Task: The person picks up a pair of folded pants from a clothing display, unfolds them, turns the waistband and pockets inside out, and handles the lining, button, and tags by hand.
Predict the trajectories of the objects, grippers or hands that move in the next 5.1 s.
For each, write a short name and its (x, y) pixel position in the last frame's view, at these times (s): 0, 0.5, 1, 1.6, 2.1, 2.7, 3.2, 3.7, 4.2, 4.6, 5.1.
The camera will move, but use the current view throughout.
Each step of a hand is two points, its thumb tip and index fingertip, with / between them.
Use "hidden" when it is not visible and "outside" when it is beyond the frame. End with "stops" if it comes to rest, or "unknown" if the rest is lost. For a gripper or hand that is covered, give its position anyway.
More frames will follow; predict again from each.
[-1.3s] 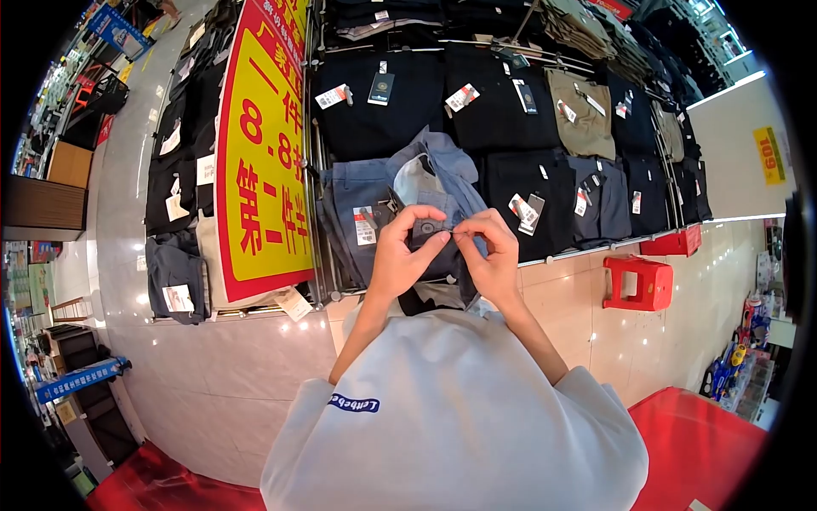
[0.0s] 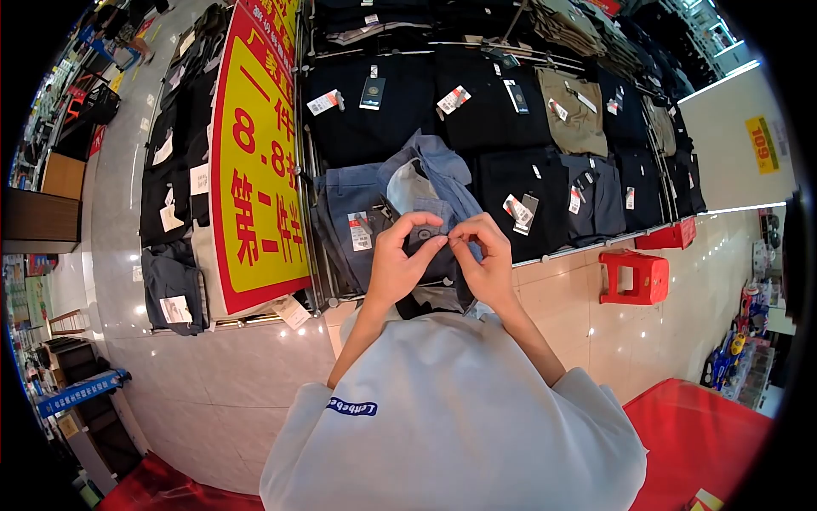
right hand: (454, 240)/(454, 234) (445, 241)/(451, 235) (440, 240)/(450, 235) (452, 221)/(462, 221) (452, 254)/(455, 216) (482, 242)/(475, 220) (476, 256)/(474, 250) (466, 260)/(467, 252) (475, 249)/(477, 232) (491, 220)/(515, 190) (461, 242)/(465, 236)

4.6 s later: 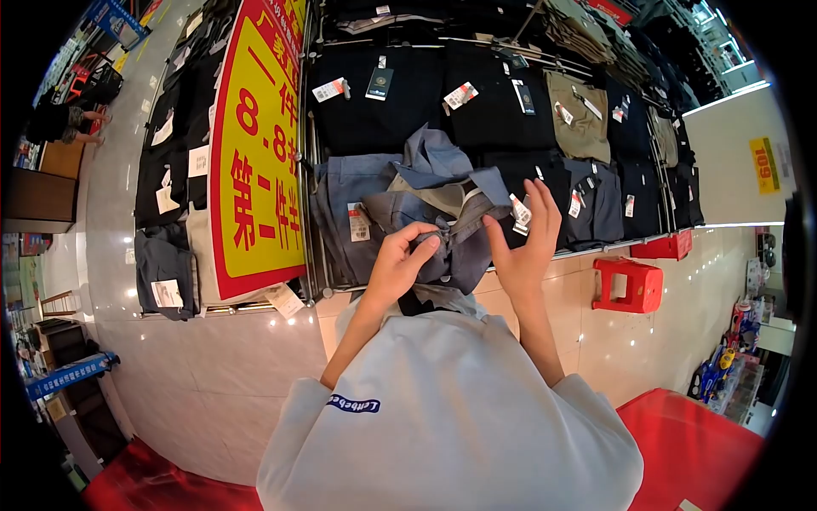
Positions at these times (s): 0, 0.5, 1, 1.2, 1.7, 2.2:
left hand: (437, 241)/(439, 236) (445, 237)/(451, 236) (455, 246)/(454, 230) (454, 244)/(451, 235) (440, 238)/(437, 233) (439, 236)/(434, 232)
right hand: (497, 217)/(524, 188) (465, 237)/(469, 232) (470, 224)/(478, 238) (469, 225)/(479, 240) (448, 248)/(453, 236) (445, 245)/(457, 235)

